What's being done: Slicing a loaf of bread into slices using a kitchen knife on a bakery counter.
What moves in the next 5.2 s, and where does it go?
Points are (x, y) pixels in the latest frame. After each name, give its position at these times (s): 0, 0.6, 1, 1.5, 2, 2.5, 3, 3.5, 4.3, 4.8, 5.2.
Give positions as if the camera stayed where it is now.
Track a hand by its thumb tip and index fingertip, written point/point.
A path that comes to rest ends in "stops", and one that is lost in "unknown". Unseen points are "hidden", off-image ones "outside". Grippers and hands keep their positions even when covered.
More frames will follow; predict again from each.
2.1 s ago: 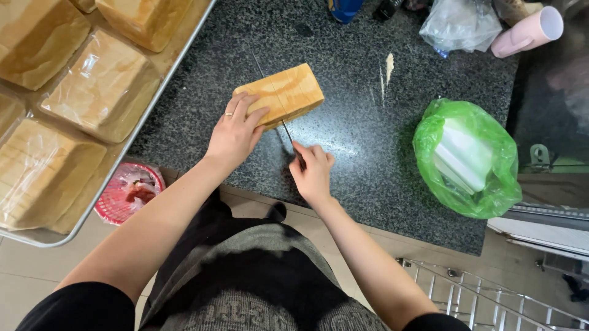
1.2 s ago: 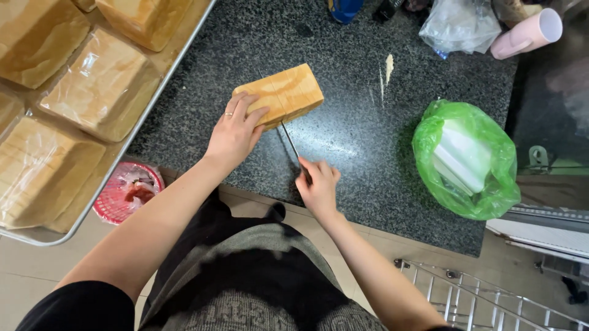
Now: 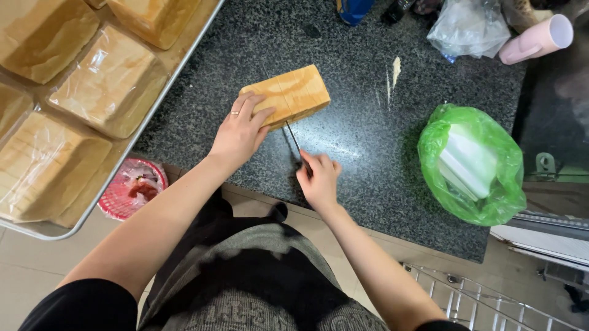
long bread knife with dark handle: (288, 126) (295, 141) (285, 117) (293, 138) (286, 125) (282, 114) (288, 127) (345, 120) (288, 118) (293, 130) (290, 127)
left hand: (267, 126)/(272, 108) (268, 126)/(273, 108) (266, 126)/(272, 108) (267, 127)/(272, 109) (268, 125)/(273, 108) (266, 126)/(273, 107) (266, 125)/(272, 107) (276, 126)/(271, 95) stops
right hand: (302, 167)/(299, 152) (310, 184)/(306, 168) (292, 145)/(289, 129) (307, 181)/(303, 165) (298, 160)/(295, 145) (291, 147)/(289, 129) (301, 168)/(298, 150) (341, 163)/(345, 145) (303, 167)/(299, 146) (313, 181)/(307, 160) (310, 177)/(304, 156)

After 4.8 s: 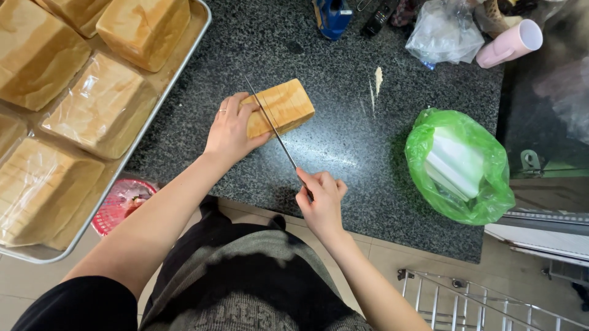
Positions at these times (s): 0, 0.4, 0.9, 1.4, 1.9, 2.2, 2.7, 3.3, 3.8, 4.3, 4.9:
long bread knife with dark handle: (281, 141) (277, 138) (255, 99) (258, 103) (259, 105) (262, 112) (269, 126) (275, 135) (265, 116) (279, 144) (262, 107)
right hand: (303, 189)/(296, 169) (299, 185)/(293, 166) (276, 146)/(270, 126) (278, 148)/(271, 126) (279, 148)/(272, 126) (281, 162)/(274, 140) (289, 173)/(283, 151) (294, 183)/(289, 160) (284, 161)/(279, 140) (298, 193)/(292, 172) (279, 154)/(274, 133)

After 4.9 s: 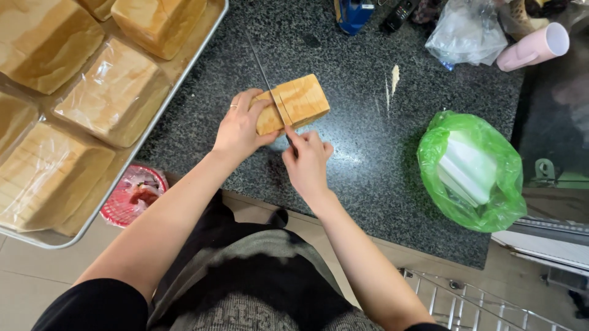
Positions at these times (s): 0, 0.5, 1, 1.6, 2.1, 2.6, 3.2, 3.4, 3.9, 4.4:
long bread knife with dark handle: (274, 101) (288, 135) (283, 126) (276, 104) (290, 140) (285, 127) (277, 106) (290, 136) (277, 108) (293, 144)
right hand: (289, 150)/(286, 128) (304, 185)/(300, 164) (299, 177)/(296, 156) (293, 153)/(288, 133) (306, 186)/(302, 167) (301, 175)/(297, 155) (294, 153)/(290, 132) (305, 182)/(300, 162) (294, 153)/(288, 132) (306, 187)/(302, 168)

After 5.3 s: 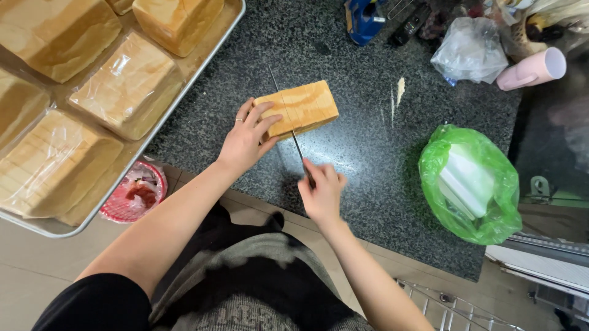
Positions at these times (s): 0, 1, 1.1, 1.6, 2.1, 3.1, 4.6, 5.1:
long bread knife with dark handle: (295, 138) (289, 116) (292, 124) (291, 126) (301, 155) (291, 130) (297, 149) (291, 126)
right hand: (304, 178)/(302, 160) (301, 163)/(298, 143) (302, 171)/(300, 151) (302, 170)/(300, 151) (312, 197)/(309, 179) (300, 172)/(298, 154) (306, 191)/(303, 171) (298, 168)/(299, 149)

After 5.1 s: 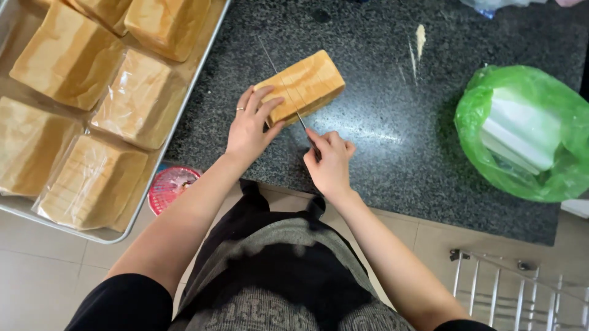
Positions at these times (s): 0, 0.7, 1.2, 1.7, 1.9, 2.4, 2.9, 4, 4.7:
long bread knife with dark handle: (294, 109) (310, 135) (309, 139) (291, 104) (296, 118) (291, 115) (304, 141) (292, 121) (296, 129)
left hand: (283, 125)/(283, 100) (285, 125)/(287, 102) (277, 137)/(280, 107) (282, 137)/(284, 110) (283, 137)/(284, 111) (278, 135)/(280, 110) stops
right hand: (312, 150)/(307, 130) (325, 182)/(319, 162) (332, 188)/(325, 166) (308, 148)/(303, 129) (312, 162)/(308, 142) (307, 158)/(301, 139) (322, 184)/(316, 164) (306, 160)/(300, 143) (311, 169)/(306, 150)

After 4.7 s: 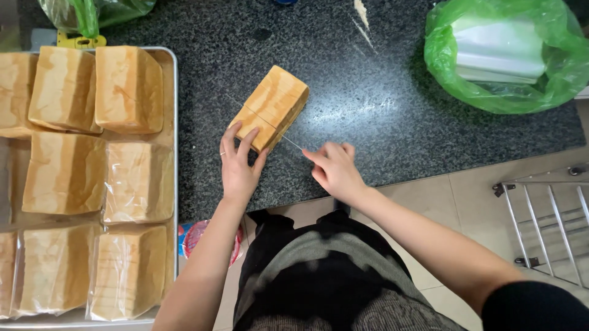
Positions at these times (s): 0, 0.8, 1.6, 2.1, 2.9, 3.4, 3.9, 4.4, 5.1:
long bread knife with dark handle: (284, 137) (283, 135) (278, 130) (304, 148) (302, 146) (269, 120) (285, 135) (300, 144) (293, 140)
right hand: (315, 167)/(302, 153) (313, 165)/(300, 151) (308, 162)/(296, 147) (335, 179)/(326, 164) (335, 176)/(325, 163) (300, 149)/(290, 137) (316, 161)/(305, 149) (333, 175)/(323, 163) (324, 171)/(313, 155)

